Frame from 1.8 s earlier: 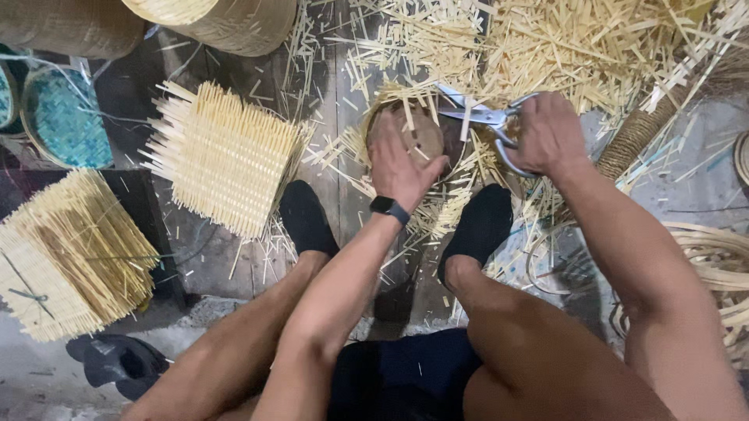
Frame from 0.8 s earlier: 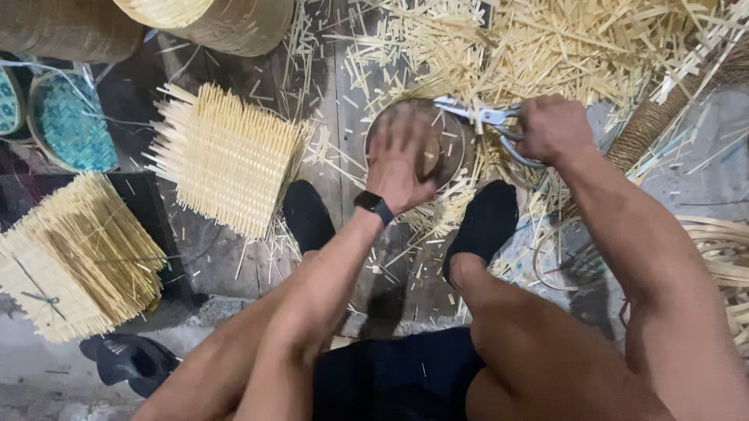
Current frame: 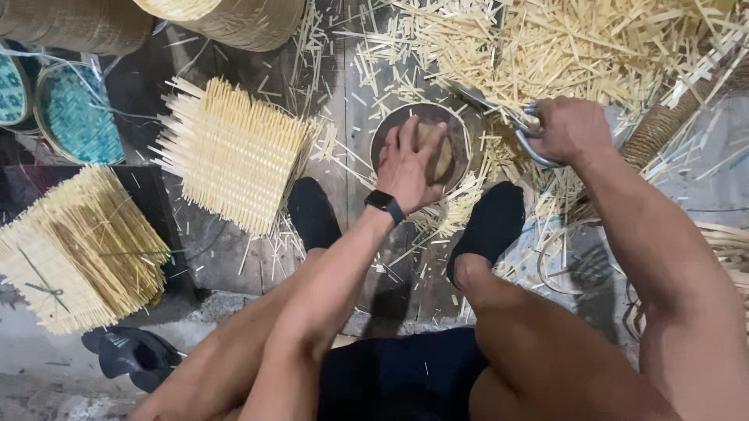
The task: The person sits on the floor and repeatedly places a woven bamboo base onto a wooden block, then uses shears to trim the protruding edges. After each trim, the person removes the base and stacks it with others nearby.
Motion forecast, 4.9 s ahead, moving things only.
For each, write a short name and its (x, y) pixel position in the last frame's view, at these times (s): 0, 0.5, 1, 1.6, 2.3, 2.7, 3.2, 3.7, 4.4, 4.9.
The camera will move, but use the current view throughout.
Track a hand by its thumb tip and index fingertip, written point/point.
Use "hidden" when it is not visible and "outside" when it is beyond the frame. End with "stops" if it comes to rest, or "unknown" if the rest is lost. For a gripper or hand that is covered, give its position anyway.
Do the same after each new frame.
metal shears: (515, 118) (563, 117) (652, 44) (561, 109) stops
round wooden block: (421, 147) (428, 147) (434, 153) (443, 165) (437, 163) (437, 167) (430, 144) (440, 160) (543, 164) (528, 163)
round woven bamboo tray: (421, 149) (426, 149) (433, 153) (441, 160) (433, 159) (437, 164) (431, 141) (432, 135) (381, 146) (357, 55)
left hand: (432, 193)/(439, 125) (433, 175)/(410, 111) (417, 171)/(398, 116) (414, 111)/(411, 108) (390, 136)/(382, 139) (395, 151)/(383, 148) (410, 169)/(413, 166) (417, 146)/(414, 124) (375, 130)/(354, 115) (353, 124)/(370, 104)
right hand: (512, 136)/(538, 126) (554, 137)/(580, 133) (641, 49)/(671, 47) (510, 132)/(528, 112) (474, 154)/(484, 149) (480, 158)/(489, 161) (468, 162)/(475, 169) (433, 162)/(469, 132) (536, 163)/(597, 116) (538, 153)/(593, 108)

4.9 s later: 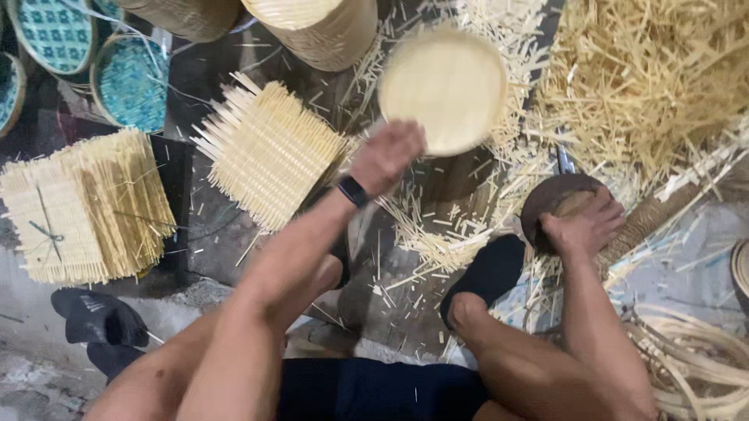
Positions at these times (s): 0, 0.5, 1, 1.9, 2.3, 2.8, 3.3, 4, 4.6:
round wooden block: (562, 210) (555, 212) (553, 217) (421, 214) (421, 214) hidden hidden hidden hidden
round woven bamboo tray: (442, 91) outside outside hidden hidden hidden hidden (295, 7) (295, 7)
woven bamboo base: (272, 152) (272, 152) (272, 152) (272, 149) (409, 160) (446, 190) (439, 184) (449, 191) (449, 191)
thin bamboo hoop: (585, 322) (585, 322) (585, 322) (585, 322) (585, 322) (585, 322) (584, 308) (582, 280) (508, 277)
left hand: (398, 150)/(420, 137) (297, 38)/(310, 16) (290, 38)/(310, 14) (318, 184)/(305, 172) (419, 205)/(426, 192) (401, 187)/(395, 182) (396, 184)/(387, 174) (531, 206)/(535, 185) (480, 156)/(490, 199)
right hand: (546, 217)/(601, 189) (546, 219)/(602, 190) (550, 218)/(607, 190) (505, 203)/(501, 206) (527, 184)/(500, 187) (485, 201)/(495, 200) (543, 247)/(583, 225) (603, 221)/(604, 208) (498, 213)/(511, 201)

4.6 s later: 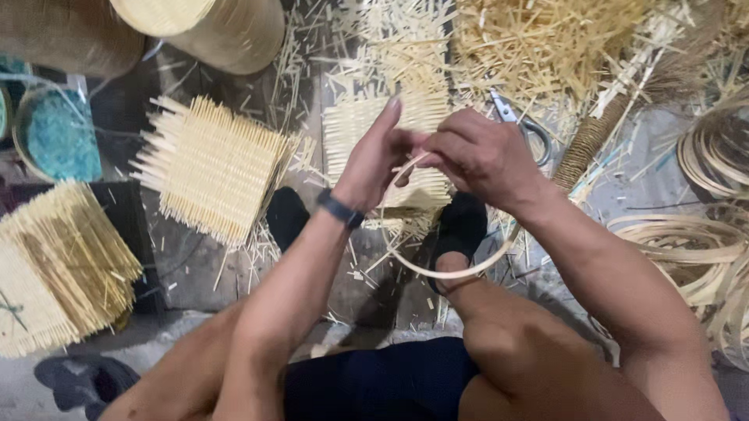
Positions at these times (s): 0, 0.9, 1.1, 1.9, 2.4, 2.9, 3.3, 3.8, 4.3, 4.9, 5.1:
woven bamboo base: (380, 152) (380, 152) (380, 152) (380, 152) (380, 152) (380, 152) (380, 152) (394, 141) (395, 150) (386, 157) (397, 129)
thin bamboo hoop: (449, 213) (375, 157) (387, 160) (365, 138) (387, 157) (391, 157) (390, 156) (393, 148) (392, 150) (386, 157) hidden
left hand: (396, 106)/(419, 146) (310, 101)/(335, 102) (313, 109)/(328, 115) (302, 121)/(318, 128) (344, 159)/(337, 153) (347, 161)/(337, 158) (347, 162)/(340, 157) (375, 117)/(375, 109) (376, 109)/(379, 107) (378, 126)/(371, 112) (371, 164)/(368, 147)
right hand: (423, 154)/(431, 139) (437, 183)/(444, 152) (469, 62)/(462, 98) (426, 123)/(429, 118) (438, 141)/(444, 137) (438, 140)/(443, 135) (439, 138)/(443, 138) (381, 209)/(365, 164) (384, 134)/(388, 103) (481, 101)/(487, 98) (570, 163)/(580, 158)

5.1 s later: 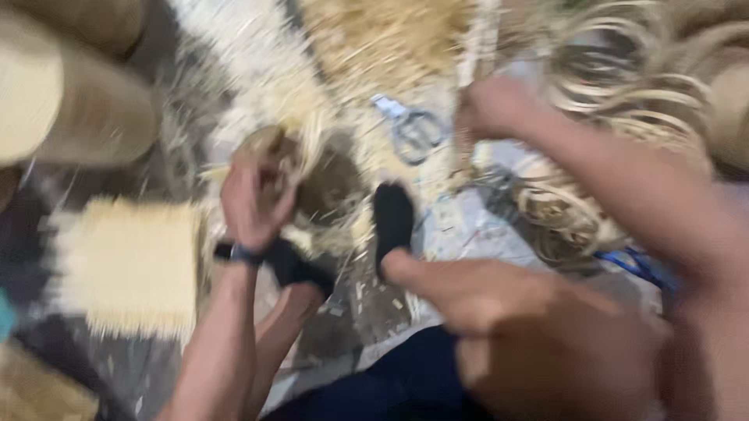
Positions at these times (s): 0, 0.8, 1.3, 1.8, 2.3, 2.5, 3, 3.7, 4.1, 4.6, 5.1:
metal shears: (407, 124) (407, 147) (365, 136) (355, 136) (367, 137) (352, 140) (370, 137) (370, 138) (363, 137) (352, 141) (359, 142)
round wooden block: (267, 154) (307, 154) (317, 168) (318, 169) (311, 174) (311, 176) (307, 176) (305, 179) (300, 180) (305, 177) (312, 182)
woven bamboo base: (287, 152) (315, 155) (318, 166) (313, 169) (306, 176) (306, 176) (302, 174) (300, 177) (295, 176) (301, 175) (308, 179)
left hand: (284, 193)/(273, 178) (336, 179)/(304, 140) (342, 192)/(299, 150) (334, 195)/(297, 150) (334, 186)/(278, 155) (340, 196)/(298, 156) (339, 196)/(290, 157) (319, 222)/(314, 163) (335, 206)/(293, 152) (332, 203)/(295, 152) (320, 222)/(324, 163)
right hand: (464, 121)/(472, 113) (409, 174)/(417, 159) (379, 154)/(393, 123) (378, 144)/(390, 120) (381, 145)/(391, 129) (376, 148)/(383, 128) (376, 148)/(390, 128) (386, 150)/(392, 125) (385, 147)/(390, 127) (373, 151)/(383, 123) (383, 147)/(392, 127)

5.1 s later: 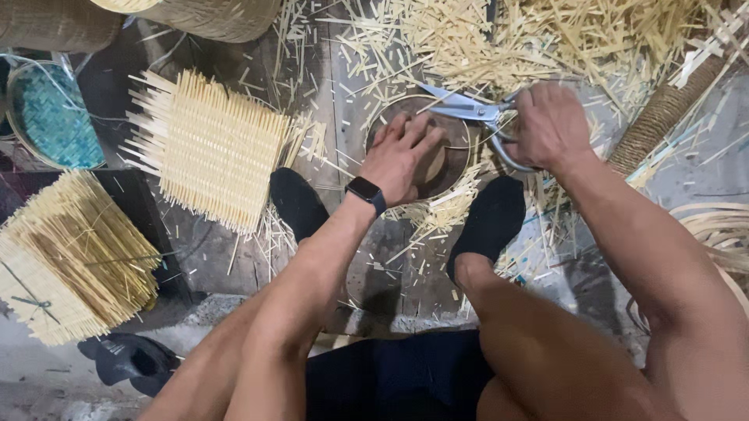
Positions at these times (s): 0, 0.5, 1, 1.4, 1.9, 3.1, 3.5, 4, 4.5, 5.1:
metal shears: (486, 113) (573, 90) (589, 92) stops
round wooden block: (419, 145) (422, 146) (435, 168) (435, 166) (436, 165) (441, 149) (438, 159) (571, 128) (571, 126) (558, 122)
woven bamboo base: (419, 145) (422, 146) (434, 163) (435, 163) (436, 162) (430, 139) (425, 143) (417, 123) (405, 57) outside
thin bamboo hoop: hidden hidden (434, 163) (435, 163) (436, 162) (430, 139) (425, 143) (417, 123) (405, 57) outside
left hand: (409, 190)/(442, 130) (436, 182)/(406, 114) (438, 118)/(439, 108) (425, 107)/(422, 99) (388, 155)/(383, 152) (409, 183)/(403, 164) (408, 138)/(413, 133) (371, 166)/(360, 151) (368, 136)/(391, 122) outside
right hand: (512, 131)/(535, 111) (561, 118)/(593, 104) (484, 147)/(490, 137) (488, 142)/(495, 142) (483, 156)/(491, 156) (464, 165)/(494, 131) (434, 185)/(465, 134) (549, 142)/(592, 93) (549, 138)/(590, 94) (540, 137)/(582, 91)

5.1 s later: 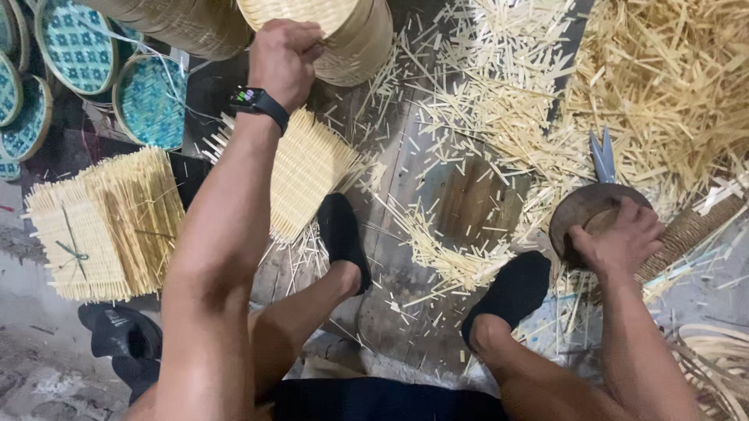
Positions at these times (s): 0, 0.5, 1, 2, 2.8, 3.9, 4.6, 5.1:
round wooden block: (594, 225) (536, 204) (469, 194) (469, 194) hidden hidden hidden hidden
square woven bamboo mat: (302, 170) (302, 170) (289, 157) (291, 164) (476, 203) (466, 192) stops
left hand: (318, 48)/(321, 33) (444, 173)/(438, 161) (318, 189)/(305, 168) (256, 197)/(254, 200) (429, 199)/(403, 172) (331, 188)/(314, 173) (364, 175)/(353, 155) (576, 266)/(586, 260)
right hand: (576, 233)/(622, 204) (588, 201)/(564, 189) (512, 223)/(508, 227) (510, 232)/(508, 236) (518, 222)/(524, 210) outside outside (736, 337)/(711, 302)

